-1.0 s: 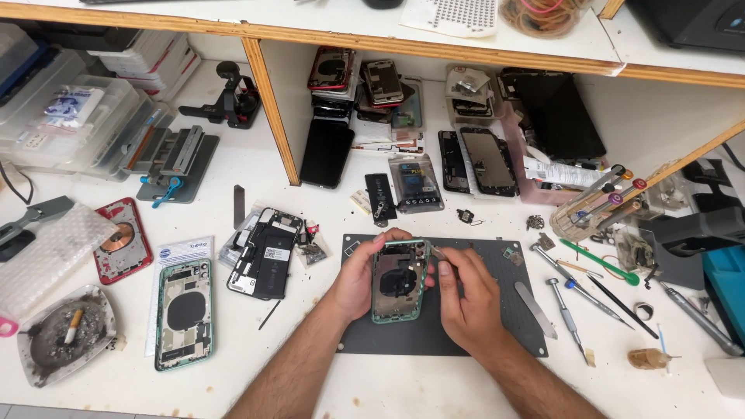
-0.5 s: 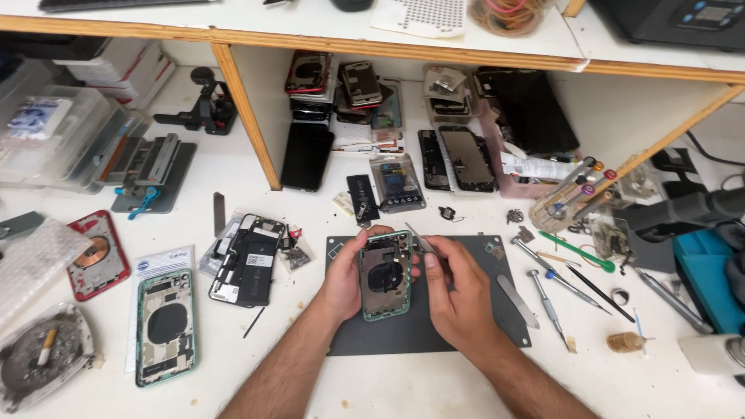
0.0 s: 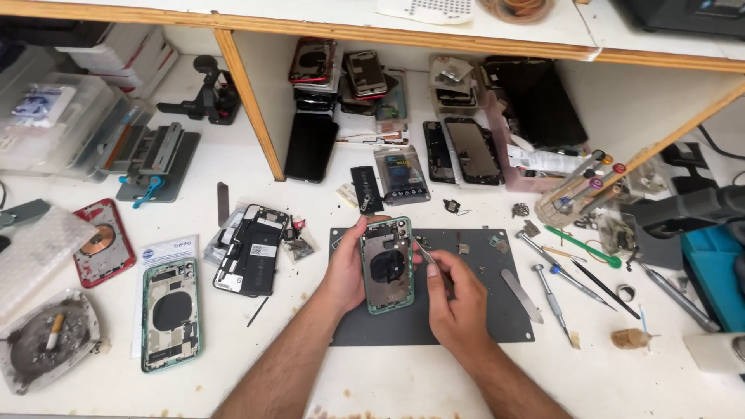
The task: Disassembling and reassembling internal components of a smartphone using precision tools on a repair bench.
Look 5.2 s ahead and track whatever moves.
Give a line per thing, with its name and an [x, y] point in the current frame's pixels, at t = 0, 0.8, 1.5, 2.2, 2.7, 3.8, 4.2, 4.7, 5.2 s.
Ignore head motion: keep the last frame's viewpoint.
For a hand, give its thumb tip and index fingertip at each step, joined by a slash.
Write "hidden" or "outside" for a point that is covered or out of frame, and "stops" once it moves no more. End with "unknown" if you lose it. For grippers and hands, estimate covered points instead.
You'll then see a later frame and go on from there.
green phone back housing: [388, 265] [389, 266] [394, 270] [392, 268] [394, 270] [394, 272] [395, 272] [403, 271] [405, 272]
left hand: [366, 218]/[399, 228] [368, 225]/[385, 226] [358, 222]/[392, 228] [358, 223]/[390, 231] [359, 227]/[392, 230] [347, 216]/[409, 230] [360, 223]/[405, 226] [376, 225]/[397, 230] [379, 230]/[395, 228]
right hand: [434, 269]/[427, 257] [419, 276]/[419, 260] [421, 275]/[422, 260] [419, 277]/[423, 263] [421, 277]/[423, 265] [421, 271]/[423, 258] stops

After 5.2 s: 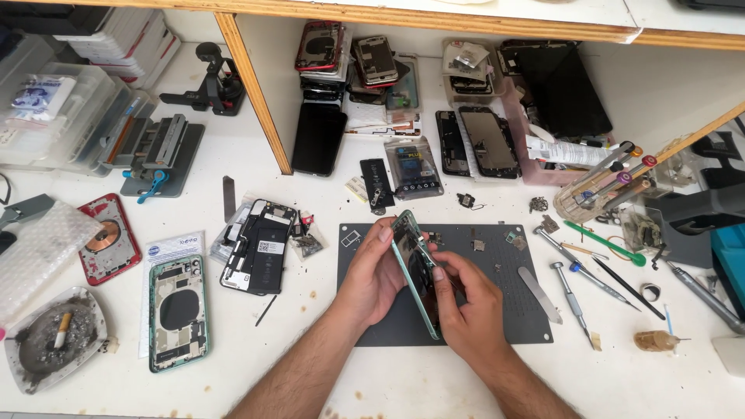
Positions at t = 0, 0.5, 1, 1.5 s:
left hand: [390, 229]/[407, 226] [388, 234]/[404, 229] [383, 233]/[406, 226] [369, 236]/[406, 231]

